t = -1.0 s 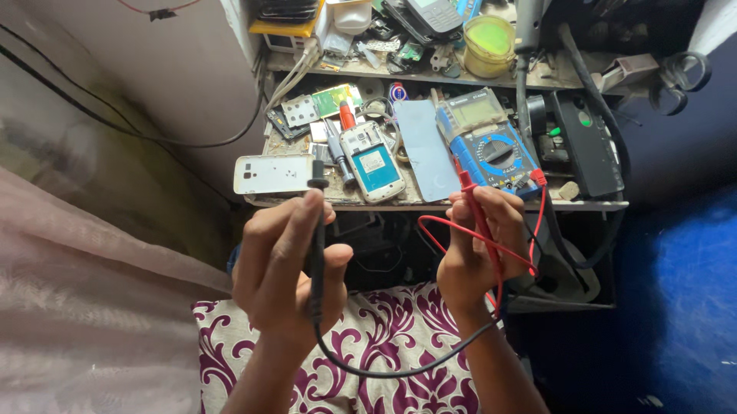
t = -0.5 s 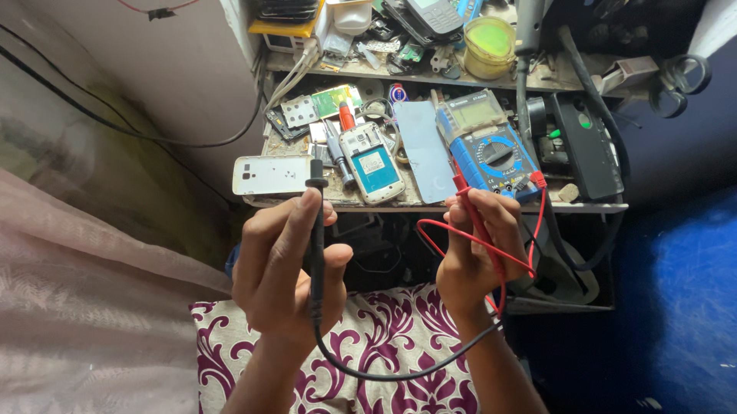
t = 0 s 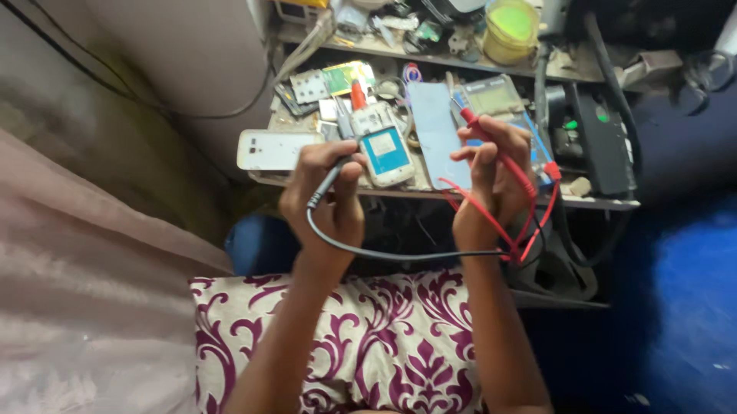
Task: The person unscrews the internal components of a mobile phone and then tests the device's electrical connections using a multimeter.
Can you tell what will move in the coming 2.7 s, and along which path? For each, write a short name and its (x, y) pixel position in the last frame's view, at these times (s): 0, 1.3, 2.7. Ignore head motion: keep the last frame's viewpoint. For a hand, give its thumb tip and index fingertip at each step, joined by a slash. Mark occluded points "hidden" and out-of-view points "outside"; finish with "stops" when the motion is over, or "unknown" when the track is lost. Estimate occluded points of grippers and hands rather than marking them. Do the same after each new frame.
black multimeter probe: (330, 178) (335, 136) (328, 127)
red multimeter probe: (497, 149) (412, 140) (404, 133)
left hand: (362, 155)/(355, 142) (354, 124)/(343, 124) (345, 119)/(341, 123)
right hand: (485, 140)/(484, 117) (395, 131)/(403, 134) (387, 126)/(393, 127)

